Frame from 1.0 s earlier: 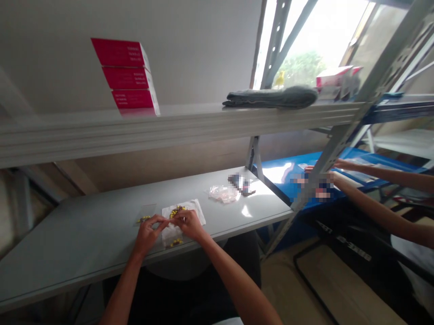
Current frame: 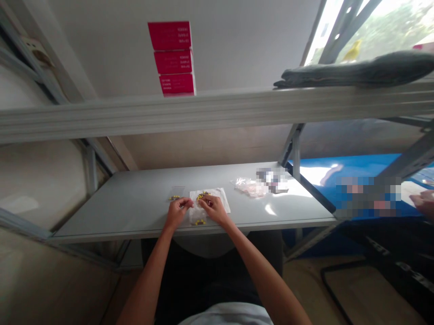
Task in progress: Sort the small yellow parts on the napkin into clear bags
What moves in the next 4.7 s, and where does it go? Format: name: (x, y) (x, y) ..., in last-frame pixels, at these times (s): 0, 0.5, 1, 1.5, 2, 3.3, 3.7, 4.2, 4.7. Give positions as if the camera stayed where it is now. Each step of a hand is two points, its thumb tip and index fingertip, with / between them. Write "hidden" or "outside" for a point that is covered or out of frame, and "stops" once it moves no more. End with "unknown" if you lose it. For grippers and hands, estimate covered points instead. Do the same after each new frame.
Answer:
small clear zip bag with yellow parts: (198, 217) (198, 215) (176, 195) hidden hidden (167, 199) stops
left hand: (193, 201)/(193, 205) (193, 201)/(193, 203) (175, 182)/(177, 186) (188, 195)/(189, 190) (187, 197)/(186, 190) (198, 204)/(196, 190) (200, 206)/(194, 189) (200, 205)/(192, 191) (199, 204)/(191, 192)
right hand: (199, 201)/(201, 208) (199, 201)/(202, 211) (205, 195)/(203, 208) (207, 194)/(204, 207) (243, 188)/(240, 177) (211, 186)/(214, 182) (193, 193)/(196, 189) (195, 196)/(195, 197) (216, 196)/(212, 195)

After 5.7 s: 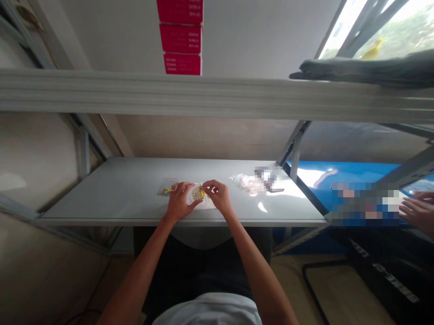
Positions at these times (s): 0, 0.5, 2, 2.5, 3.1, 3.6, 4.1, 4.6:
small clear zip bag with yellow parts: (195, 193) (187, 193) (184, 190) (191, 193) (185, 191) (191, 195) (187, 191) (188, 193)
left hand: (201, 199)/(196, 186) (196, 196)/(189, 184) (192, 191)/(183, 177) (198, 199)/(193, 184) (191, 192)/(185, 180) (199, 200)/(195, 186) (193, 193)/(186, 181) (196, 198)/(191, 183)
right hand: (204, 188)/(203, 187) (215, 185)/(212, 185) (215, 190)/(210, 189) (203, 189)/(201, 190) (207, 194)/(202, 194) (201, 190)/(198, 190) (206, 193)/(202, 193) (206, 197)/(202, 197)

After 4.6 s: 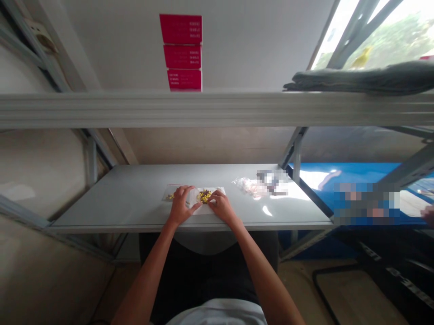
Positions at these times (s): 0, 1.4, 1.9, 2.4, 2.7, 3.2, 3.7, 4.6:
small clear zip bag with yellow parts: (192, 198) (197, 199) (195, 199) (198, 201) (198, 201) (196, 205) (206, 213) (203, 212)
left hand: (200, 202)/(195, 188) (205, 207)/(201, 191) (202, 202)/(196, 189) (204, 206)/(200, 193) (207, 208)/(202, 196) (206, 210)/(201, 194) (205, 198)/(204, 202) (200, 197)/(199, 201)

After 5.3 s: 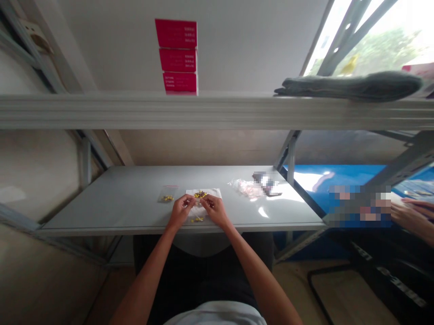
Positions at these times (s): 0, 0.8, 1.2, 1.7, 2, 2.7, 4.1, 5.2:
small clear zip bag with yellow parts: (197, 214) (198, 215) (181, 207) (158, 191) (165, 194) hidden (161, 195) (161, 195)
left hand: (196, 199)/(195, 202) (198, 201)/(197, 203) (185, 194)/(184, 197) (165, 183)/(163, 176) (166, 189)/(167, 185) (176, 198)/(173, 187) (194, 202)/(188, 191) (194, 202)/(190, 190)
right hand: (200, 199)/(201, 205) (200, 201)/(199, 206) (205, 196)/(203, 207) (205, 197)/(203, 207) (205, 197)/(203, 207) (232, 188)/(230, 183) (204, 201)/(198, 193) (207, 198)/(201, 194)

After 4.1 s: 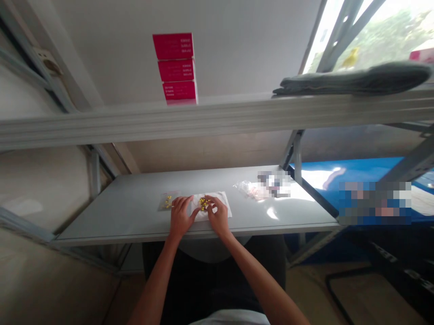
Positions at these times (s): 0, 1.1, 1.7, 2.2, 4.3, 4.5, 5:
right hand: (210, 206)/(204, 198) (213, 203)/(207, 198) (209, 198)/(206, 199) (201, 204)/(198, 204) (213, 202)/(209, 202) (209, 203)/(206, 204) (204, 202)/(202, 202)

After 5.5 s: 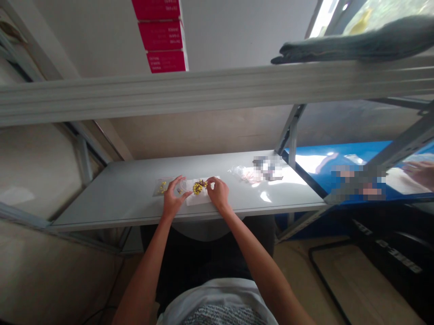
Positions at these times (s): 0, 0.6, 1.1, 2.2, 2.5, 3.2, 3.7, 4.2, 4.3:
small clear zip bag with dark parts: (180, 188) (191, 192) (185, 188) (191, 192) (192, 193) (189, 192) stops
left hand: (192, 190)/(184, 177) (200, 197)/(195, 184) (193, 191)/(187, 182) (199, 197)/(195, 186) (199, 197)/(196, 187) (196, 195)/(191, 184) (195, 192)/(188, 180) (197, 194)/(191, 179) (197, 194)/(192, 180)
right hand: (209, 182)/(206, 182) (198, 188)/(195, 186) (204, 184)/(201, 183) (201, 186)/(197, 187) (203, 187)/(198, 186) (199, 191)/(196, 190) (200, 190)/(197, 192) stops

